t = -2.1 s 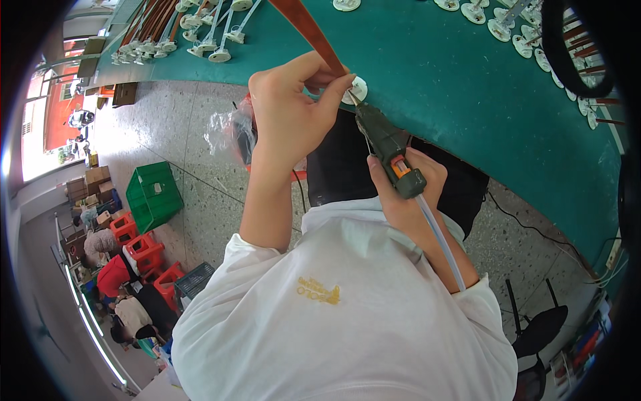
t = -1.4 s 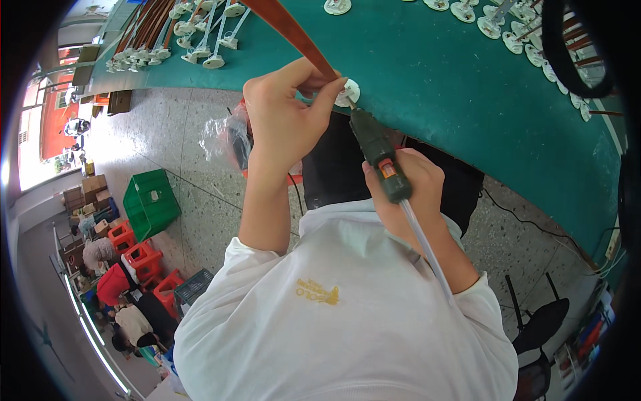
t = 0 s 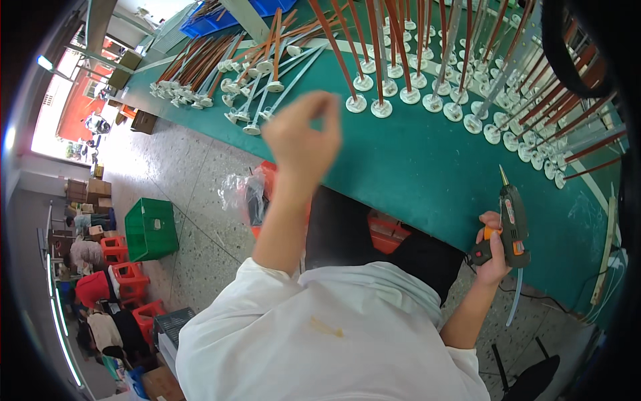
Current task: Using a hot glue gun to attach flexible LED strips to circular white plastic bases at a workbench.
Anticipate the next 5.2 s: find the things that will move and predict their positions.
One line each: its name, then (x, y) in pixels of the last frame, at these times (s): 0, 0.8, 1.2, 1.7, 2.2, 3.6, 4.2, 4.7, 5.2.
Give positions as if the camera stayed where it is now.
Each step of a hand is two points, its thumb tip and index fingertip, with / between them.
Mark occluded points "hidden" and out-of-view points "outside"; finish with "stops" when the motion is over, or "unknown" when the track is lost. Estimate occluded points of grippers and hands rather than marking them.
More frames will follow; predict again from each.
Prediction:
dark green hot glue gun: (512, 226) (465, 247) (391, 235) (383, 229) (383, 229) (382, 228) (384, 235) (380, 221) (378, 222)
brown-backed LED strip with round white base: (264, 95) (210, 76) (281, 106) (330, 122) (330, 118) (326, 112) (260, 128) (299, 108) (311, 112)
left hand: (334, 93)/(327, 92) (242, 115)/(237, 114) (345, 166)/(345, 157) (355, 172)/(354, 164) (353, 172)/(354, 168) (352, 169)/(360, 159) (351, 171)/(353, 164) (350, 166)/(351, 162) (351, 166)/(352, 160)
right hand: (494, 233)/(494, 219) (442, 249)/(441, 241) (377, 242)/(382, 238) (377, 236)/(380, 233) (376, 236)/(379, 235) (372, 238)/(382, 242) (373, 244)/(382, 247) (373, 226)/(377, 225) (371, 229)/(376, 230)

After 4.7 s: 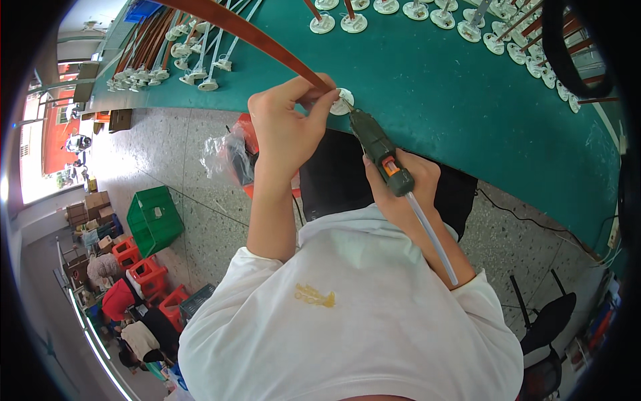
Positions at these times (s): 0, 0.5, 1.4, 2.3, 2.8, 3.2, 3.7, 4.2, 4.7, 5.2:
dark green hot glue gun: (380, 152) (377, 154) (375, 155) (512, 138) (516, 139) (517, 137) (522, 136) (522, 139) (423, 174) (393, 161)
brown-backed LED strip with round white base: (255, 38) (271, 40) hidden outside (380, 28) stops
brown-backed LED strip with round white base: (242, 28) (242, 28) (242, 28) (242, 28) (242, 28) (256, 9) (264, 31) (254, 73) (275, 107) (280, 52)
right hand: (373, 159)/(377, 157) (370, 163)/(377, 163) (370, 165)/(379, 167) (496, 143)/(491, 134) (496, 150)/(493, 139) (497, 147)/(494, 135) (502, 144)/(498, 131) (503, 147)/(499, 134) (410, 182)/(409, 170) (384, 171)/(391, 171)

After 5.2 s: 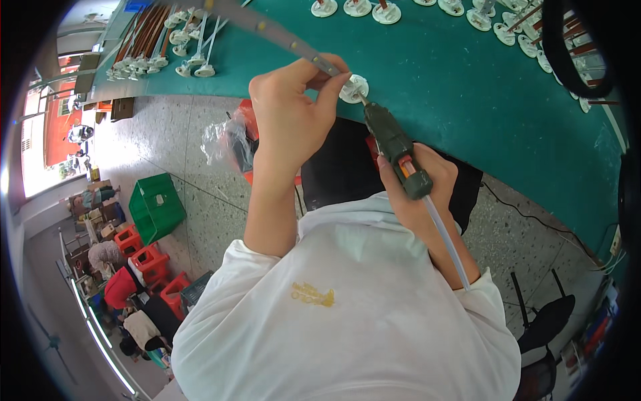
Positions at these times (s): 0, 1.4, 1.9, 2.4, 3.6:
dark green hot glue gun: (396, 149) (388, 147) (387, 148) (389, 146) (409, 140)
brown-backed LED strip with round white base: (275, 34) (315, 39) (315, 35) (313, 34) (250, 16)

